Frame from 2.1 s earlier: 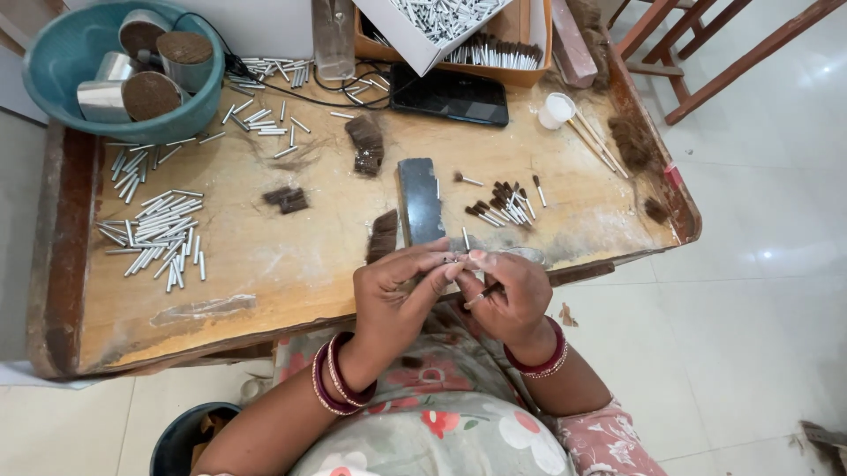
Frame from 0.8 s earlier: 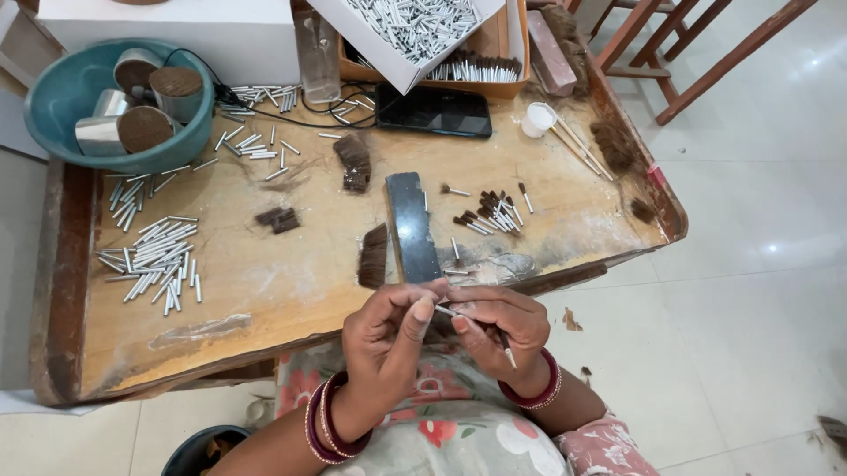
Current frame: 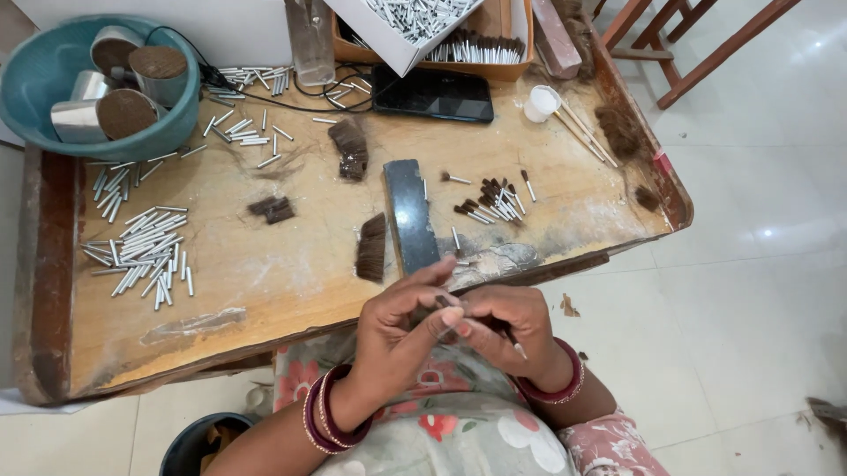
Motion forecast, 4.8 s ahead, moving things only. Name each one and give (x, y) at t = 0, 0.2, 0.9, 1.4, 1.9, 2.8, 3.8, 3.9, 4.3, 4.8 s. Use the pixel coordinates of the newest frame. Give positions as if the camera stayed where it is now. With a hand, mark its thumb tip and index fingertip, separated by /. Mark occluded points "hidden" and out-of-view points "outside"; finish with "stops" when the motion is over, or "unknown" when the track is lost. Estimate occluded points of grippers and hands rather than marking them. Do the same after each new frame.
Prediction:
thin black stick tool with metal tip: (511, 340) (512, 217) (504, 326) (484, 329) (458, 293) (496, 345) (505, 361) (499, 343) (494, 261) (476, 317)
silver ferrule brush head: (455, 238) (455, 238) (442, 287) (432, 287) (382, 276) (442, 317) (432, 314) (441, 307) hidden hidden
silver ferrule brush head: (464, 263) (464, 263) (464, 263) (464, 263) (464, 263) (464, 263) (464, 263) (464, 263) (464, 263) (437, 288)
left hand: (445, 307)/(444, 294) (358, 245)/(336, 220) (437, 297)/(443, 288) (428, 296)/(433, 287) (381, 281)/(383, 272) (444, 321)/(443, 308) (426, 310)/(428, 299) (437, 309)/(439, 300) (339, 255)/(325, 230) (432, 295)/(431, 285)
right hand: (461, 320)/(461, 311) (497, 221)/(503, 216) (449, 306)/(461, 295) (452, 299)/(457, 292) (467, 294)/(466, 283) (455, 325)/(457, 306) (454, 346)/(458, 337) (451, 327)/(452, 312) (476, 266)/(480, 254) (443, 296)/(466, 277)

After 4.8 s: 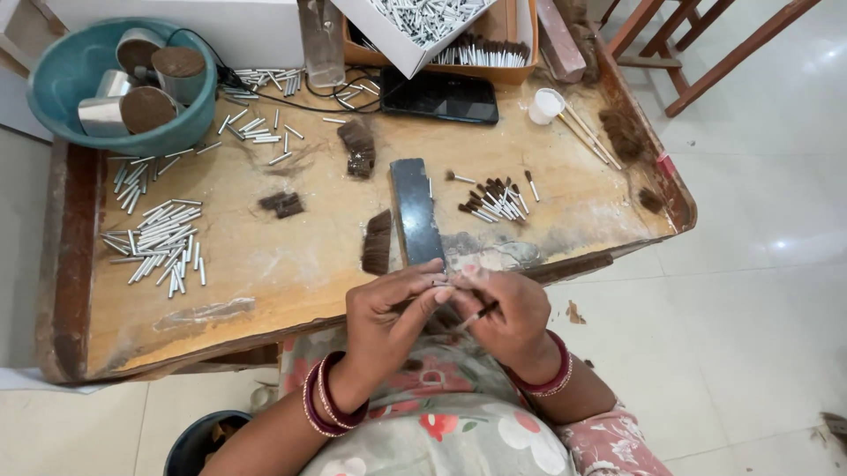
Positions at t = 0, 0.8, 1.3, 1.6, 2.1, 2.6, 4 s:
thin black stick tool with metal tip: (482, 312) (449, 282) (509, 338) (518, 347) (512, 338) (468, 201) hidden
silver ferrule brush head: (443, 282) (403, 267) (453, 305) (455, 311) (465, 303) hidden hidden
silver ferrule brush head: (430, 188) (430, 188) (430, 188) (430, 188) (430, 188) hidden (453, 289)
left hand: (438, 289)/(438, 279) (407, 270)/(408, 269) (439, 308)/(439, 295) (423, 293)/(434, 291) (449, 304)/(454, 293) (344, 240)/(330, 221) (439, 295)/(447, 283)
right hand: (449, 290)/(472, 271) (461, 285)/(463, 278) (464, 314)/(471, 303) (465, 320)/(471, 311) (463, 319)/(470, 310) (457, 206)/(466, 202) (461, 288)/(477, 284)

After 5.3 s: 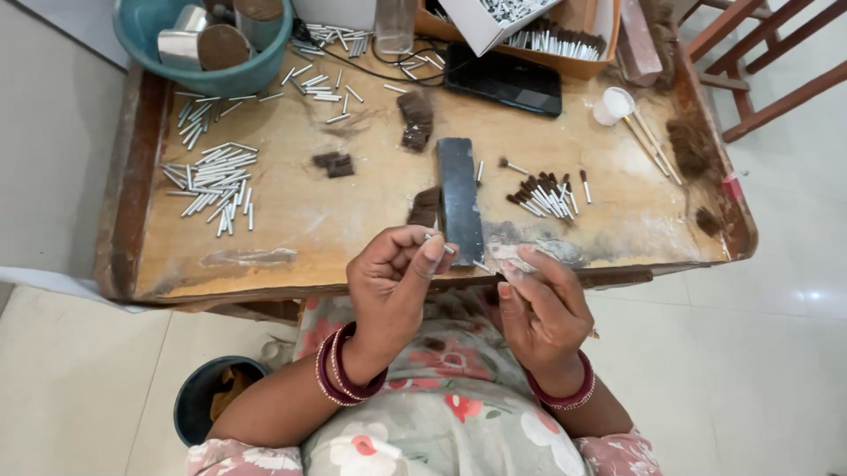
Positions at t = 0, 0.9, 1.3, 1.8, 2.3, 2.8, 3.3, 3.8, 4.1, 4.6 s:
thin black stick tool with metal tip: (500, 276) (553, 345) (558, 350) (557, 270) (491, 161) (508, 273) (529, 333) (523, 313) (490, 278) (485, 276)
silver ferrule brush head: (434, 239) (490, 298) (493, 301) hidden hidden hidden hidden hidden hidden hidden
silver ferrule brush head: (479, 171) (479, 171) (479, 171) (479, 171) (476, 209) (472, 251) (476, 266) (471, 262) (429, 236) (445, 253)
left hand: (431, 245)/(434, 239) (472, 294)/(476, 287) (471, 292)/(480, 290) (444, 253)/(432, 219) (389, 212)/(384, 196) (461, 261)/(468, 253) (475, 273)/(481, 275) (469, 268)/(475, 262) (427, 244)/(431, 238) (446, 258)/(450, 259)
right hand: (503, 283)/(509, 267) (497, 309)/(502, 295) (497, 312)/(502, 303) (530, 254)/(533, 244) (489, 177)/(497, 177) (482, 266)/(495, 261) (499, 282)/(498, 286) (485, 279)/(501, 267) (495, 282)/(499, 263) (491, 282)/(497, 270)

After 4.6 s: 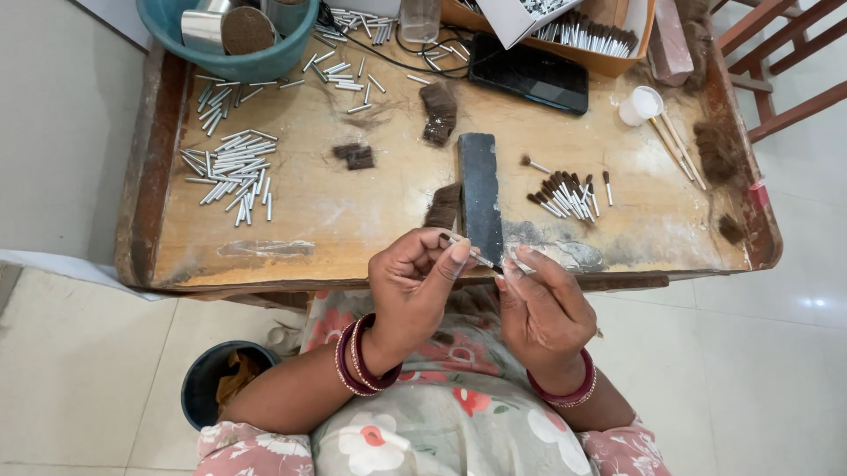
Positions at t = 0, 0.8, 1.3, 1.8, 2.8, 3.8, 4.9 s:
thin black stick tool with metal tip: (498, 268) (548, 332) (571, 309) (664, 171) (689, 86) (722, 183) (755, 131)
bunch of silver brush heads with brown bristles: (565, 196) (565, 196) (565, 196) (565, 196) (565, 196) (576, 222) (579, 207)
silver ferrule brush head: (458, 243) (493, 293) (506, 284) hidden hidden hidden hidden
left hand: (459, 249)/(463, 250) (468, 273)/(477, 275) (502, 299)/(498, 294) (512, 182)/(522, 154) (523, 195)/(527, 169) (543, 253)/(571, 212) (548, 239)/(593, 173)
right hand: (504, 274)/(510, 263) (507, 307)/(519, 300) (512, 318)/(509, 300) (593, 217)/(600, 206) (613, 207)/(610, 198) (622, 272)/(608, 254) (670, 201)/(650, 209)

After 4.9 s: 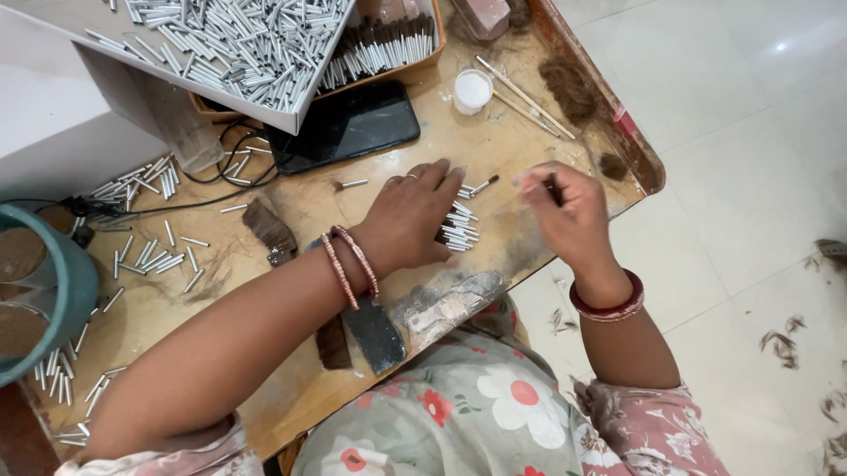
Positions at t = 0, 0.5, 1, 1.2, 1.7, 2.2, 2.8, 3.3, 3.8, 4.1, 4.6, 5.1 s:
thin black stick tool with metal tip: (553, 190) (476, 168) (492, 155) stops
bunch of silver brush heads with brown bristles: (457, 225) (457, 218) (465, 213) (466, 211) (468, 207) (470, 202) (450, 225) (446, 233) (436, 156) (431, 114) (423, 48) (423, 48)
left hand: (447, 260)/(458, 170) (454, 250)/(462, 187) (452, 220)/(457, 201) (452, 220)/(458, 196) (474, 205)/(475, 183) (482, 217)/(492, 219) (472, 235)/(481, 234) (461, 241)/(478, 234) (423, 74)/(422, 57) (425, 56)/(431, 39) (420, 17)/outside (415, 17)/(417, 2)
right hand: (547, 168)/(533, 181) (470, 180)/(477, 168) (485, 171)/(493, 144) (477, 197)/(467, 158) (501, 197)/(477, 166) (447, 266)/(474, 175) (467, 230)/(465, 188) (447, 219)/(455, 218) (504, 213)/(522, 183) (503, 215)/(519, 187) (501, 214)/(513, 187) (501, 191)/(513, 177)

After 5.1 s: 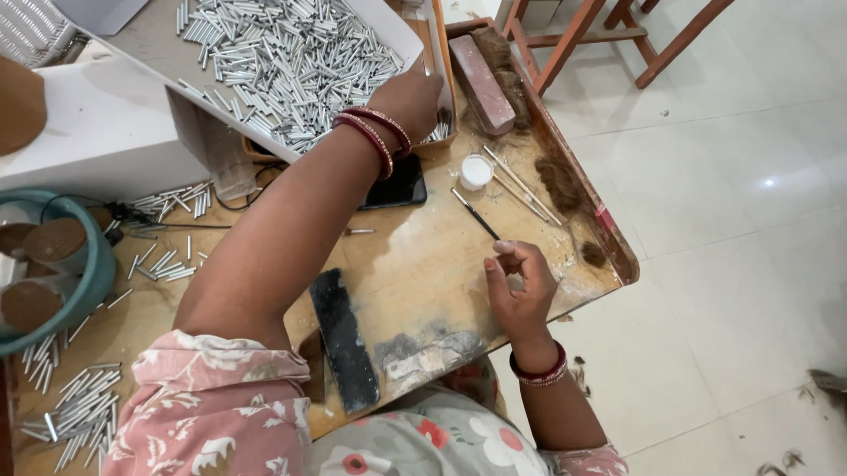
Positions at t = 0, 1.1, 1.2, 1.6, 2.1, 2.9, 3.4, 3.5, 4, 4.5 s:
white-flecked bundle of brown bristles: hidden (281, 254) (285, 270) (253, 335) (236, 347) (216, 371) (293, 369) stops
left hand: (430, 106)/(433, 95) (296, 258)/(279, 240) (301, 277)/(286, 260) (268, 318)/(227, 278) (212, 424)/(205, 346) (221, 432)/(235, 346) (189, 441)/(134, 433) (171, 436)/(115, 431) (154, 379)/(127, 380) (172, 385)/(153, 384)
right hand: (490, 256)/(502, 245) (337, 363)/(337, 319) (329, 366)/(333, 320) (333, 374)/(329, 335) (321, 396)/(320, 354) (319, 412)/(321, 353) (614, 243)/(617, 236) (610, 233)/(623, 218) (554, 220)/(590, 194) (568, 205)/(609, 174)

